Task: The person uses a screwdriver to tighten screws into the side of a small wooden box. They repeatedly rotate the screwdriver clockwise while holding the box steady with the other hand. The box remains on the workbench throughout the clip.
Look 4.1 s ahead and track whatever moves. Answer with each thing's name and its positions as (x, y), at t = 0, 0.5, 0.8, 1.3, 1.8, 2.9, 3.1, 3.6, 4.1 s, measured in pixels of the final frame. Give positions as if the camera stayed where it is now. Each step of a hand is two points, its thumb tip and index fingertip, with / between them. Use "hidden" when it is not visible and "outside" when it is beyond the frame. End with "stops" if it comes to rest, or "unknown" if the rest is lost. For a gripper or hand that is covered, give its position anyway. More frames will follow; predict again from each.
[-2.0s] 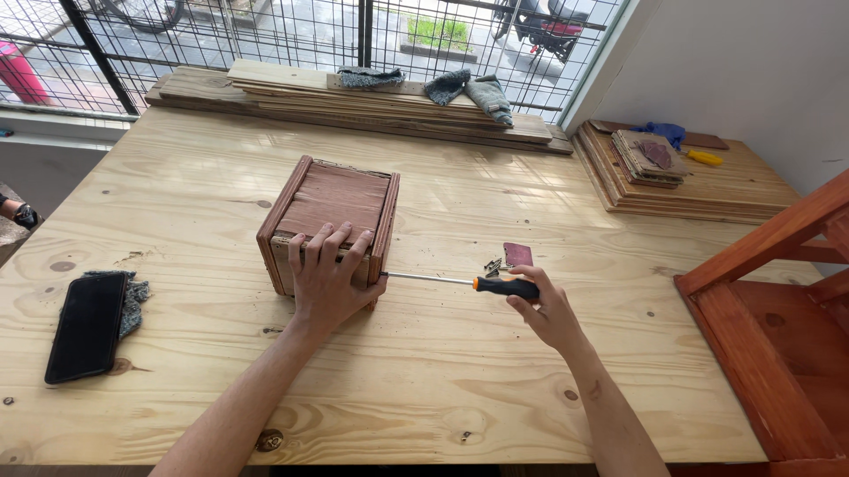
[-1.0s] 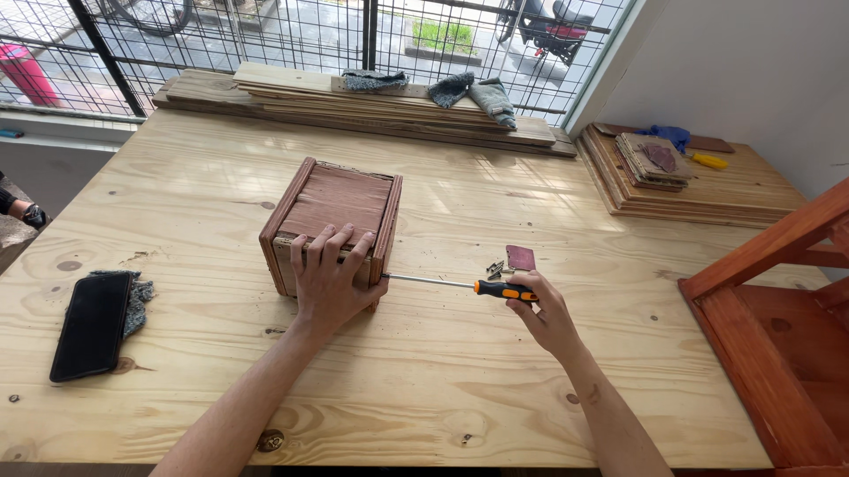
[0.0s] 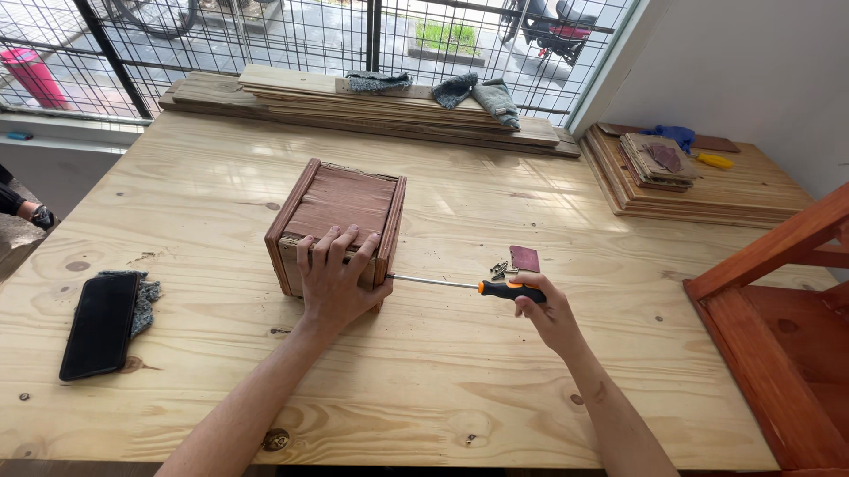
right hand: (518, 292)/(511, 277) (519, 292)/(510, 277) (523, 287)/(506, 291) (516, 291)/(500, 296) (524, 286)/(510, 294) (521, 294)/(519, 274) (522, 285)/(508, 289) (526, 284)/(514, 279) (522, 288)/(518, 278)

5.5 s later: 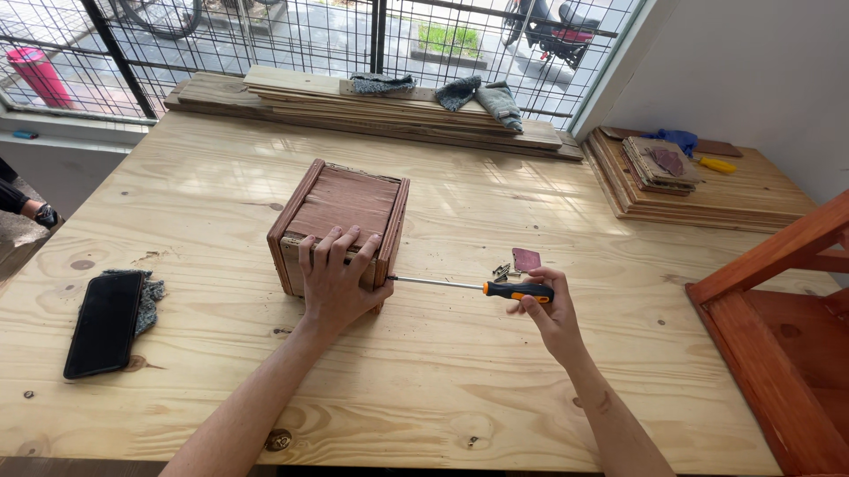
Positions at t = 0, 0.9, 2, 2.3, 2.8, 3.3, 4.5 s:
black and orange screwdriver: (479, 288) (479, 288) (480, 291) (480, 293) (475, 293) (459, 321) (457, 324)
left hand: (386, 278)/(380, 237) (385, 278)/(377, 236) (386, 276)/(378, 235) (386, 278)/(380, 237) (383, 283)/(387, 277) (460, 287)/(463, 288) (424, 191)/(381, 175)
right hand: (527, 297)/(532, 274) (531, 297)/(538, 269) (537, 292)/(534, 273) (531, 296)/(534, 276) (515, 303)/(522, 274) (487, 331)/(483, 313) (489, 341)/(480, 325)

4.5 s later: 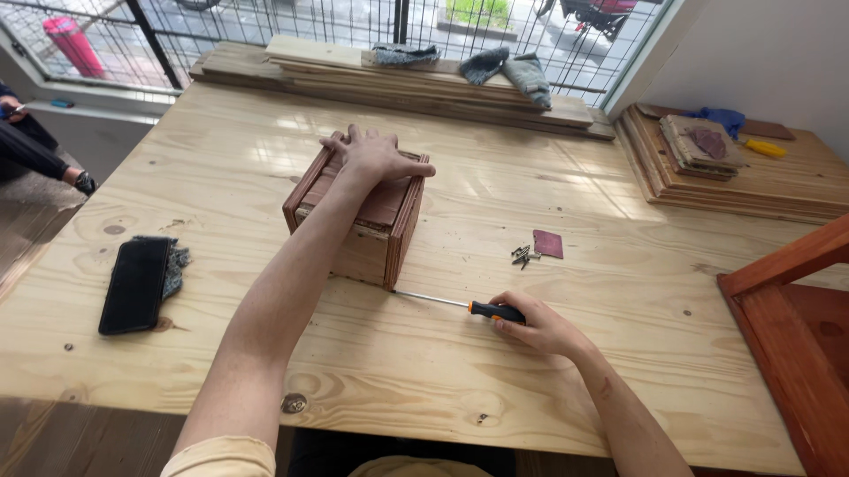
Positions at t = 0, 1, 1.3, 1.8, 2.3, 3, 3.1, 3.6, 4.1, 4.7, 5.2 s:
small reddish wooden box: (358, 212) (327, 268) (356, 224) (369, 211) (337, 260) (359, 226) (363, 217) (369, 209) (368, 208) (368, 205) (356, 206)
black and orange screwdriver: (467, 306) (490, 288) (490, 288) (490, 289) (490, 288) (505, 273) (499, 282) (485, 294) (484, 291) (485, 285) (477, 287)
left hand: (437, 169)/(395, 152) (379, 325)/(330, 272) (397, 272)/(358, 217) (448, 175)/(407, 151) (406, 242)/(365, 207) (404, 276)/(361, 229) (411, 260)/(369, 217) (414, 258)/(383, 207) (414, 258)/(385, 208) (412, 255)/(380, 205) (403, 255)/(366, 205)
right hand: (498, 325)/(490, 309) (516, 303)/(515, 293) (518, 307)/(513, 296) (516, 308)/(514, 298) (517, 307)/(514, 299) (530, 294)/(531, 278) (528, 296)/(528, 281) (514, 302)/(514, 293) (511, 306)/(510, 290) (529, 284)/(525, 272) (525, 281)/(516, 281)

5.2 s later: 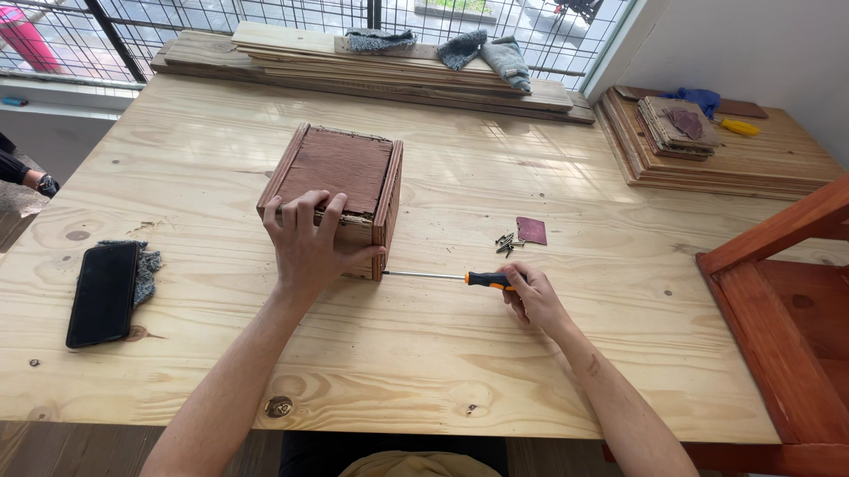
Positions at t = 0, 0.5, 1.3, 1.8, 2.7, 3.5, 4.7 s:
black and orange screwdriver: (462, 277) (461, 275) (462, 273) (457, 282) (462, 281) (463, 281) (458, 301)
left hand: (383, 248)/(342, 198) (382, 248)/(341, 196) (380, 246)/(340, 200) (381, 246)/(351, 209) (381, 249)/(357, 207) (376, 255)/(370, 208) (494, 257)/(499, 255)
right hand: (509, 269)/(500, 269) (507, 275)/(499, 270) (502, 276)/(512, 253) (501, 273)/(498, 266) (510, 273)/(502, 265) (507, 278)/(498, 269) (491, 309)/(487, 291)

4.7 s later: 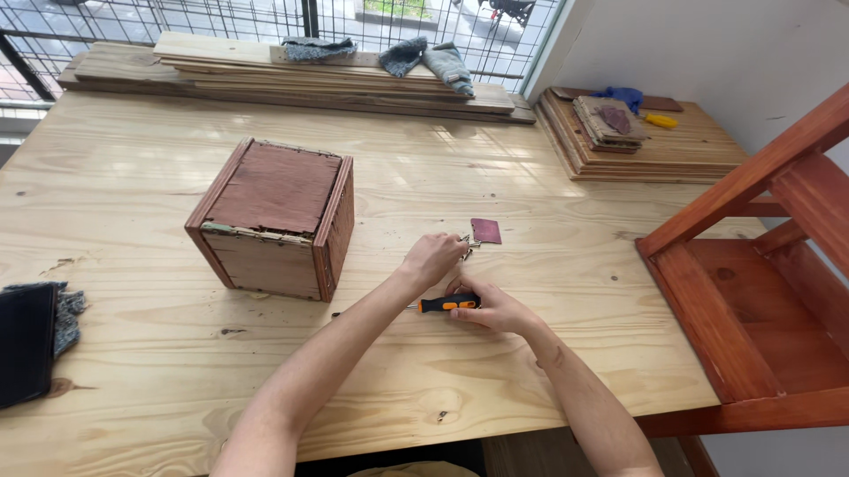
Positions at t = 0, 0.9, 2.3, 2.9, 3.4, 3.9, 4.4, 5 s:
black and orange screwdriver: (419, 306) (427, 276) (424, 278) (422, 277) (422, 284) (423, 276) (427, 269) (425, 276)
left hand: (451, 258)/(456, 256) (320, 261)/(275, 211) (323, 263)/(276, 213) (331, 262)/(294, 216) (331, 261)/(315, 219) (331, 261)/(315, 220) unknown
right hand: (452, 311)/(447, 293) (469, 279)/(462, 267) (459, 288)/(458, 266) (472, 272)/(461, 271) (469, 270)/(457, 271) (471, 266)/(462, 267) (475, 269)/(467, 258) (474, 265)/(461, 267)

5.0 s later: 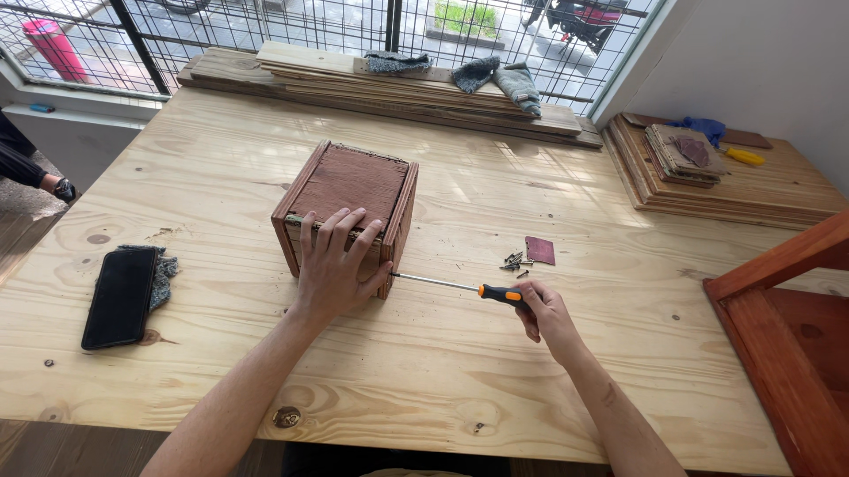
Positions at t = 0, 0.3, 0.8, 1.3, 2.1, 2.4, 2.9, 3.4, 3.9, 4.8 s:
right hand: (526, 284)/(513, 286) (529, 287)/(519, 278) (528, 286)/(517, 280) (526, 290)/(529, 271) stops

